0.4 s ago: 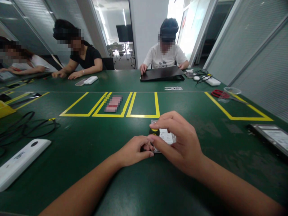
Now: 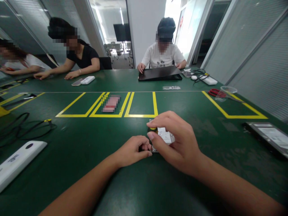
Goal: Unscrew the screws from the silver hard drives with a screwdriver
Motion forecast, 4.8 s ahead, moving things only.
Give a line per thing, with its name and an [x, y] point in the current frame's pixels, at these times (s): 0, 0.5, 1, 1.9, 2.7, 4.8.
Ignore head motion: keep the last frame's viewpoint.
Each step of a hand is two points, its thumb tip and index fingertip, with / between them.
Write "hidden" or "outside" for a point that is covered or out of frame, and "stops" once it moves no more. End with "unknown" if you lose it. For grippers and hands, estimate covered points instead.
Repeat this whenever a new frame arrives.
black and yellow screwdriver: [153, 133] [153, 135] [153, 135] [149, 137] stops
right hand: [153, 134]/[148, 128] [155, 134]/[150, 129] [149, 137]/[150, 131] [152, 136]/[145, 130] [147, 140]/[147, 133] [143, 145]/[143, 133]

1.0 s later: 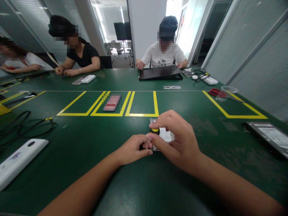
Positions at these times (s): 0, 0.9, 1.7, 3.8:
right hand: [150, 136]/[151, 130] [153, 135]/[147, 128] [149, 138]/[149, 132] [145, 143]/[145, 131]

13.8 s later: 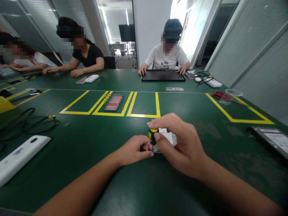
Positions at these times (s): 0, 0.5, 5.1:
right hand: [156, 137]/[151, 129] [157, 136]/[151, 131] [151, 142]/[150, 126]

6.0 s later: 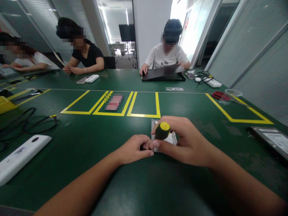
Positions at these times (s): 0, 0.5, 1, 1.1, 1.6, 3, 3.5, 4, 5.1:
black and yellow screwdriver: [161, 133] [200, 145] [192, 139] [190, 138] [190, 139] [190, 137] stops
left hand: [154, 153]/[154, 149] [154, 154]/[151, 150] [153, 155]/[153, 150] [153, 154]/[153, 150] [151, 153]/[153, 150] [178, 155]/[178, 141] [175, 152]/[176, 142] [178, 153]/[176, 142] [178, 153]/[176, 142]
right hand: [153, 145]/[157, 139] [182, 145]/[172, 135] [196, 140]/[183, 132] [196, 140]/[183, 132] [195, 141]/[183, 136] [194, 142]/[182, 135] [198, 142]/[184, 131] [215, 141]/[212, 135] [251, 136]/[254, 142]

